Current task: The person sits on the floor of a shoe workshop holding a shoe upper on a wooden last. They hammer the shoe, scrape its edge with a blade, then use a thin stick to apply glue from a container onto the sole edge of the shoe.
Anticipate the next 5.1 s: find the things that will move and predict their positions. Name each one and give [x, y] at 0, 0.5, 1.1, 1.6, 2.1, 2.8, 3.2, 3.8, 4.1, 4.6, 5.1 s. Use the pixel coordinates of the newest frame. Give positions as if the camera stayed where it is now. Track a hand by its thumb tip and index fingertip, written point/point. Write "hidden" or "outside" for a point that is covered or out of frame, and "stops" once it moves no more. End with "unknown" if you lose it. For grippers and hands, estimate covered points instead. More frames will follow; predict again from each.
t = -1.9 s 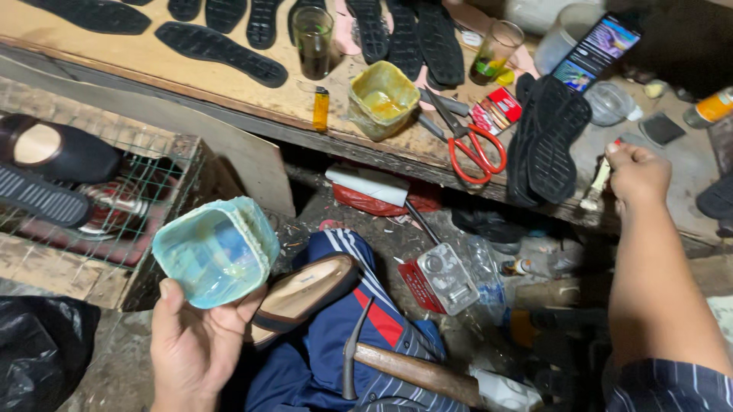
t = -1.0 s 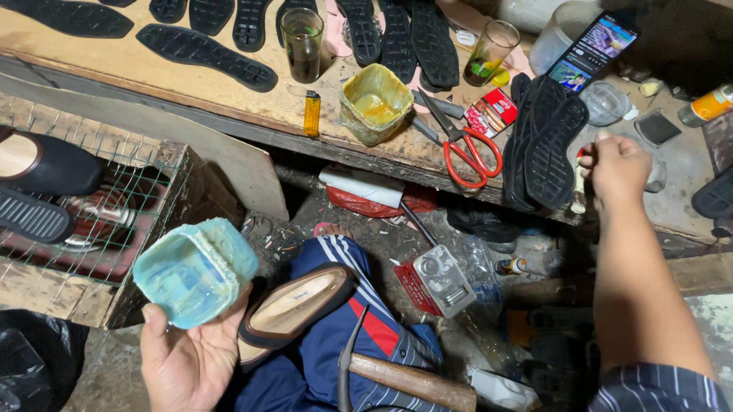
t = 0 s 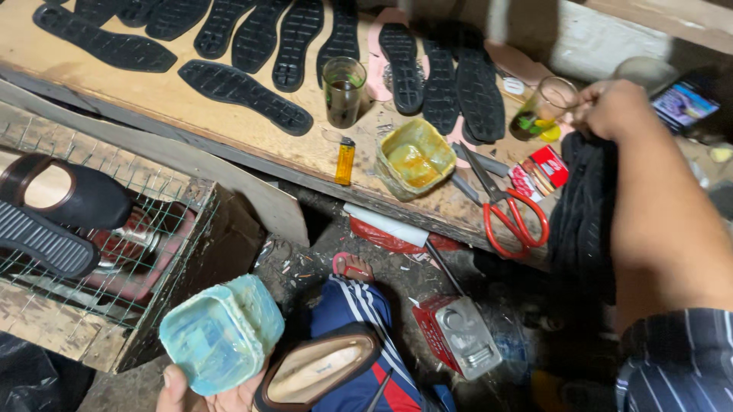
light blue plastic glue container: [221, 333] [236, 329] [241, 330] [242, 335] [228, 349] [295, 399] [296, 411] [306, 403] [306, 400] [315, 391] [312, 401]
thin wooden stick: hidden hidden hidden hidden [615, 129] outside outside outside outside outside outside
left hand: [168, 368]/[210, 315] [189, 353]/[227, 307] [198, 349]/[234, 306] [193, 359]/[229, 312] [177, 406]/[218, 348] outside/[261, 409] outside outside/[270, 405] outside/[271, 404] outside/[272, 402] outside/[273, 404]
right hand: [561, 110]/[562, 100] [542, 116]/[538, 112] [532, 121]/[538, 105] [571, 79]/[570, 70] [609, 145]/[631, 145] outside outside outside outside outside outside

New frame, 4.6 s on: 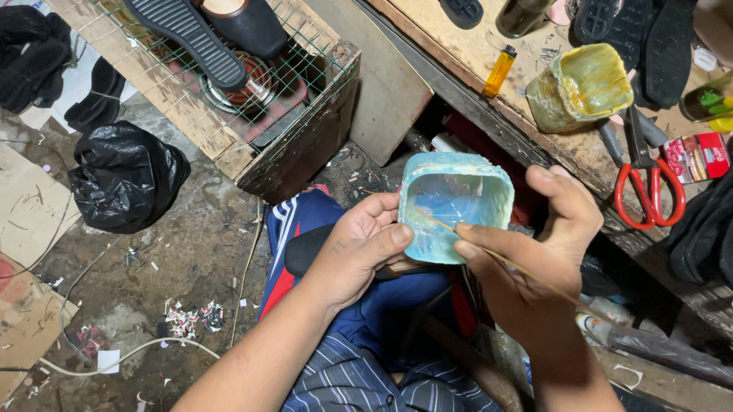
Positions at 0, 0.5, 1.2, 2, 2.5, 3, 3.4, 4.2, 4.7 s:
light blue plastic glue container: [456, 208] [458, 210] [450, 205] [593, 228] [673, 142] [668, 149] stops
thin wooden stick: [510, 263] [498, 273] [616, 252] [714, 271] outside outside [705, 355] [493, 255] [524, 259]
black and brown shoe on wooden last: [380, 263] [380, 263] [380, 263] [348, 254] [377, 259] [423, 235] [432, 257] [394, 270] [406, 277]
left hand: [405, 227]/[419, 201] [409, 230]/[419, 203] [393, 223]/[418, 213] [489, 293]/[466, 197] [438, 274]/[429, 211] [437, 332]/[450, 194] [459, 389]/[420, 236] [341, 262]/[379, 251] [370, 262]/[395, 292]
right hand: [459, 245]/[468, 232] [441, 250]/[451, 238] [632, 270]/[635, 233] [643, 258]/[720, 235] [720, 152]/outside outside [655, 336]/[673, 317] [460, 277]/[451, 257] [462, 288]/[459, 270]

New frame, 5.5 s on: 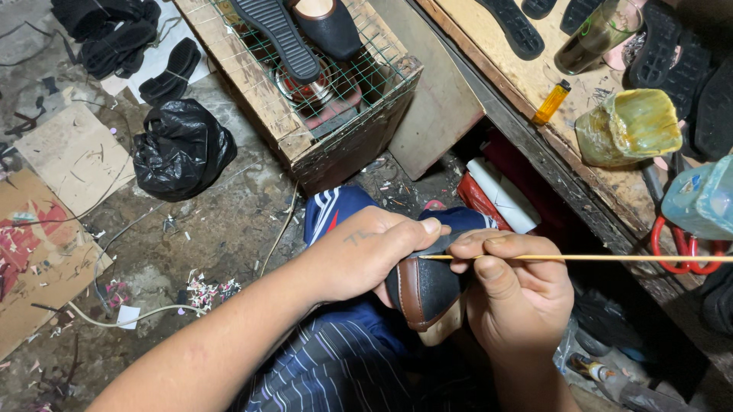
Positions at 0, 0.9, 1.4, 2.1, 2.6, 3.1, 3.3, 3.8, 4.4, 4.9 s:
light blue plastic glue container: [702, 199] [702, 199] [702, 199] [702, 199] [702, 199] [720, 188] [723, 187] outside outside [729, 188]
thin wooden stick: [575, 257] [586, 266] [582, 267] [608, 270] outside outside outside outside outside outside
black and brown shoe on wooden last: [426, 288] [427, 284] [427, 285] [431, 278] [428, 267] [414, 245] [421, 246] [421, 249] [421, 251] [427, 254]
left hand: [428, 221]/[439, 263] [429, 223]/[445, 245] [428, 224]/[445, 244] [422, 221]/[443, 239] [404, 219]/[420, 230] [381, 197]/[396, 212] [386, 198]/[402, 214] [392, 197]/[406, 214] [393, 197]/[407, 216] [401, 201]/[413, 218]
right hand: [486, 264]/[493, 251] [495, 259]/[501, 250] [492, 266]/[498, 257] [549, 250]/[555, 248] outside outside outside outside outside outside

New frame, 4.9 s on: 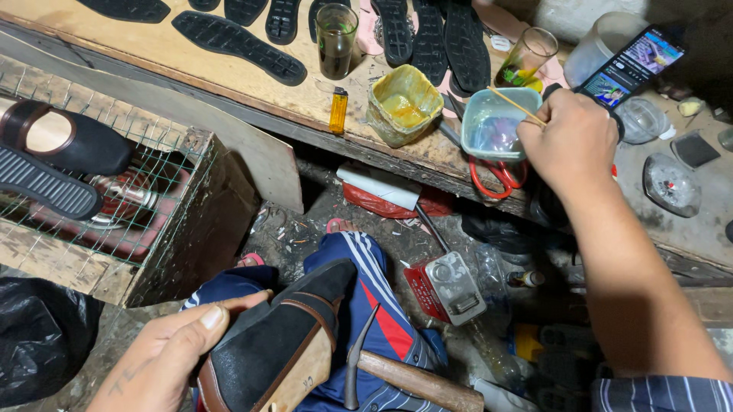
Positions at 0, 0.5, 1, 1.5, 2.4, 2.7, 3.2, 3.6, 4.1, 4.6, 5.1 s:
light blue plastic glue container: [499, 125] [489, 134] stops
thin wooden stick: [527, 113] [536, 129] [542, 99] [531, 96] [626, 92] [542, 148] [359, 270] [339, 290] [340, 305] [340, 313] [354, 319]
black and brown shoe on wooden last: [279, 339] [278, 339] [277, 338] [272, 338] [267, 341] [259, 344] [251, 376] [243, 373] [245, 381] [249, 385] [260, 383]
left hand: [214, 310]/[252, 308] [211, 309]/[248, 307] [209, 305]/[245, 303] [207, 306]/[245, 302] [207, 299]/[251, 292] [199, 299]/[262, 286] [220, 323]/[269, 315] [205, 315]/[262, 311] [210, 319]/[268, 316] [215, 322]/[272, 319] [227, 323]/[282, 317]
right hand: [532, 122]/[546, 128] [523, 136]/[542, 136] [510, 107]/[515, 104] [499, 102]/[500, 104] [600, 88]/[583, 90] [537, 160]/[524, 160] [313, 312]/[320, 293] [277, 333]/[279, 313] [267, 344]/[268, 330] [265, 352]/[266, 337] [280, 349]/[280, 340]

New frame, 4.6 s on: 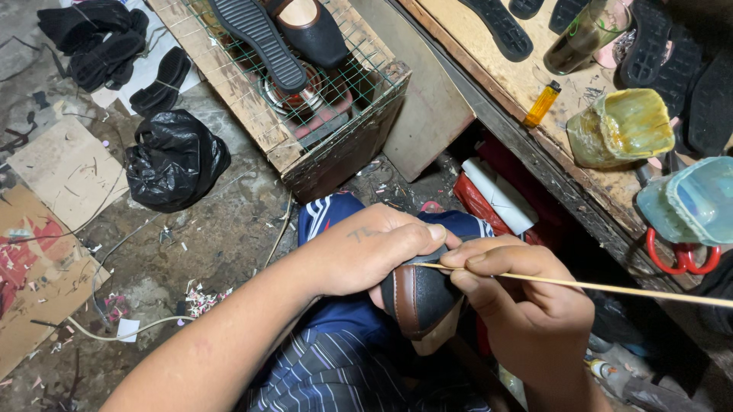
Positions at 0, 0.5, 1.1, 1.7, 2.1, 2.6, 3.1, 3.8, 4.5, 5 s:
light blue plastic glue container: [689, 203] [689, 203] [689, 203] [689, 203] [689, 203] [689, 203] [689, 203] [690, 204] [687, 199] [669, 198]
thin wooden stick: [573, 284] [578, 297] [578, 305] [575, 316] [574, 290] [563, 304] [571, 309] outside outside outside
left hand: [433, 229]/[455, 255] [438, 235]/[459, 258] [440, 236]/[460, 259] [425, 240]/[447, 255] [423, 253]/[440, 258] [418, 249]/[436, 258] [417, 249]/[437, 258] [399, 248]/[413, 257] [397, 242]/[412, 252] [427, 238]/[439, 247]
right hand: [464, 277]/[476, 265] [471, 282]/[483, 275] [472, 289]/[483, 282] [471, 286]/[477, 280] [464, 287]/[478, 277] [457, 288]/[466, 281] [477, 284]/[489, 277] [724, 198]/outside [703, 183]/[718, 179] [730, 214]/outside

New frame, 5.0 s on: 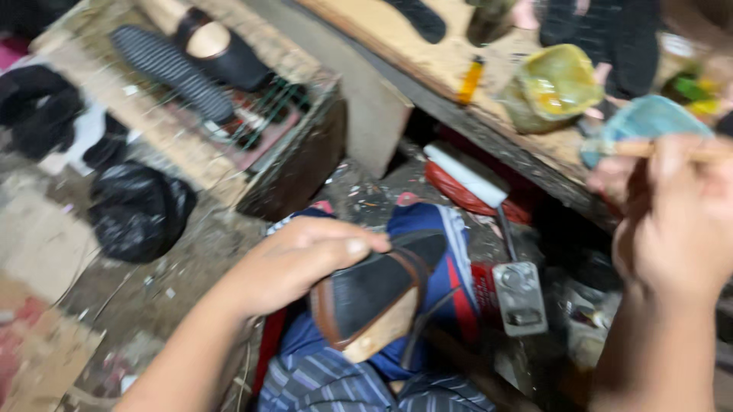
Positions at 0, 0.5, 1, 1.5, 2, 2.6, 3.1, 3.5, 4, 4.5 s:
thin wooden stick: [664, 150] [488, 241] [474, 242] [480, 247] [485, 253] [488, 262] [491, 267] [489, 256] [492, 262] [491, 276]
black and brown shoe on wooden last: [372, 293] [354, 308] [349, 305] [352, 307] [355, 308] stops
left hand: [359, 249]/[380, 253] [339, 256]/[368, 257] [333, 254]/[363, 257] [335, 256]/[366, 256] [339, 255]/[369, 258] [340, 254]/[369, 257] [341, 252]/[370, 255] stops
right hand: [656, 155]/[662, 152] [402, 275]/[410, 262] [384, 275]/[387, 257] [386, 273]/[389, 259] [394, 275]/[399, 262] [396, 277]/[403, 265] [392, 276]/[401, 264] [397, 275]/[406, 263] [394, 271]/[408, 262] [395, 280]/[406, 271]

